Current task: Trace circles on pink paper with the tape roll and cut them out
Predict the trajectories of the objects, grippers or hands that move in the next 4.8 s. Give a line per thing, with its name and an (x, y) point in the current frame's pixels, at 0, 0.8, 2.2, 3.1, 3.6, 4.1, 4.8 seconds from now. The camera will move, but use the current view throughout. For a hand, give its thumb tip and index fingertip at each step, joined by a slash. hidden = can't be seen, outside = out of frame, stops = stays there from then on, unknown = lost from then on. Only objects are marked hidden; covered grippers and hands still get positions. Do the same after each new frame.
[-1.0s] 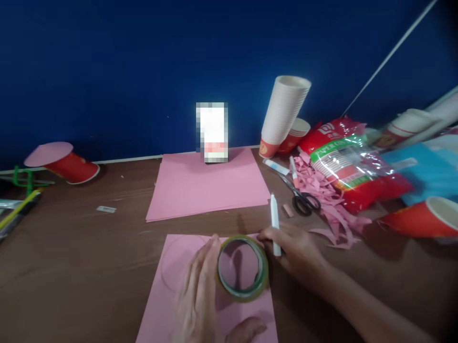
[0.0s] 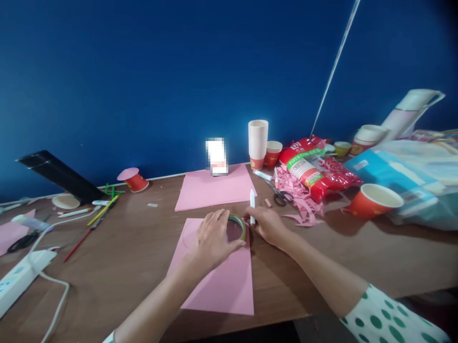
yellow-green tape roll: (235, 230) (230, 231) (233, 239) (233, 236) (231, 232) stops
white marker pen: (253, 207) (254, 206) (195, 233) (198, 225) (209, 209) (227, 203) (254, 216)
left hand: (242, 241)/(229, 211) (233, 246)/(234, 251) (239, 250)/(237, 248) (240, 248)/(237, 250) (236, 249)/(235, 252) (230, 247)/(231, 252) (226, 246)/(231, 251)
right hand: (252, 222)/(246, 220) (251, 219)/(245, 217) (192, 236)/(200, 235) (192, 225)/(203, 227) (203, 206)/(211, 212) (224, 200)/(227, 206) (254, 215)/(252, 217)

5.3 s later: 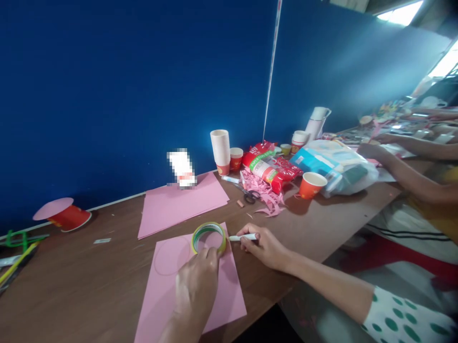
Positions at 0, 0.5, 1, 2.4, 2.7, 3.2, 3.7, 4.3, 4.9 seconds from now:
yellow-green tape roll: (209, 241) (210, 242) (212, 244) (212, 245) (213, 245) (212, 245) (213, 245) (213, 245) (198, 258)
white marker pen: (243, 237) (256, 242) (259, 234) (202, 284) (203, 283) (217, 282) (239, 252) (250, 223) (253, 221)
left hand: (211, 256)/(215, 260) (217, 254)/(211, 240) (214, 261)/(222, 227) (208, 261)/(221, 234) (207, 260)/(221, 234) (208, 261)/(220, 238) (211, 260)/(224, 235) (210, 258)/(223, 236) (194, 277)/(209, 234)
right hand: (243, 238)/(240, 240) (257, 240)/(254, 241) (261, 231)/(260, 233) (202, 290)/(200, 282) (202, 289)/(201, 280) (225, 285)/(214, 283) (240, 255)/(236, 256) (252, 220)/(251, 222) (254, 218)/(255, 219)

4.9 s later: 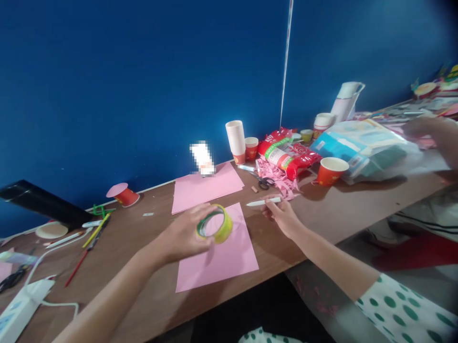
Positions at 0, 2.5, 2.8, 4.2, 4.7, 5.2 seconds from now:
yellow-green tape roll: (215, 225) (234, 250) (234, 250) (242, 251) (239, 250) (236, 249)
white marker pen: (263, 202) (262, 204) (269, 201) (273, 231) (263, 230) (252, 228)
right hand: (264, 198)/(266, 201) (261, 202)/(263, 203) (266, 202)/(264, 198) (253, 263)/(241, 238) unknown

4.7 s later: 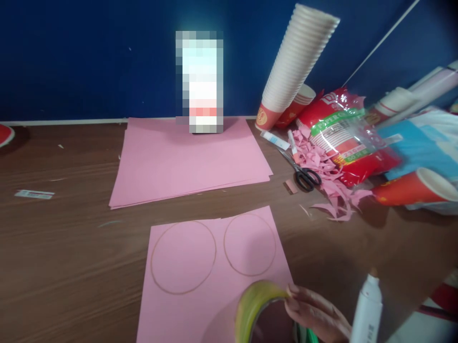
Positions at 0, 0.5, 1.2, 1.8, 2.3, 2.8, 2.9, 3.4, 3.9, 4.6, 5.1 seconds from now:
yellow-green tape roll: (277, 336) outside outside outside outside outside outside outside outside outside outside
white marker pen: (356, 320) (346, 328) outside outside outside outside outside (383, 342) outside (363, 340) outside

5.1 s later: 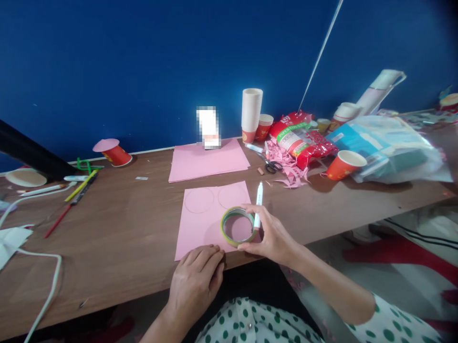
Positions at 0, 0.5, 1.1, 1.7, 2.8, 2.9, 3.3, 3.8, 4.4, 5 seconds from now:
white marker pen: (258, 205) (258, 204) (290, 203) (314, 246) (229, 271) (229, 271) (230, 268) (232, 268) (249, 268) (270, 251)
left hand: (218, 264)/(226, 253) (232, 256)/(243, 239) (221, 220)/(225, 211) (242, 232)/(248, 212) (237, 239)/(251, 223) (237, 244)/(250, 223) (235, 243)/(252, 222) (236, 244)/(252, 220) (238, 243)/(255, 223) (240, 243)/(259, 221)
right hand: (241, 247)/(245, 211) (240, 245)/(244, 211) (284, 220)/(275, 205) (317, 250)/(301, 239) (230, 288)/(224, 271) (229, 291)/(224, 269) (230, 284)/(225, 266) (233, 281)/(228, 267) (258, 275)/(244, 270) (275, 258)/(266, 250)

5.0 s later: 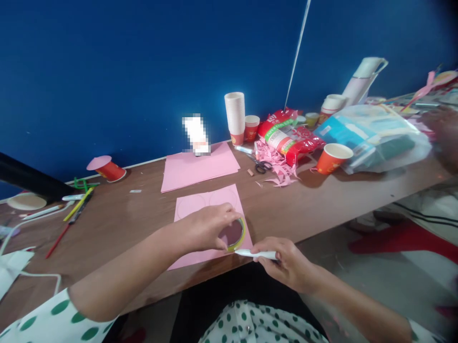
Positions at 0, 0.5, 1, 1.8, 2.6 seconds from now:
white marker pen: (257, 254) (261, 240) (264, 232) (266, 223) (271, 200)
left hand: (227, 249)/(245, 225) (228, 248)/(247, 221) (228, 246)/(249, 221) (230, 244)/(249, 224) (232, 246)/(247, 215)
right hand: (262, 260)/(252, 254) (265, 242)/(259, 243) (266, 231)/(261, 231) (270, 221)/(265, 224) (276, 199)/(268, 199)

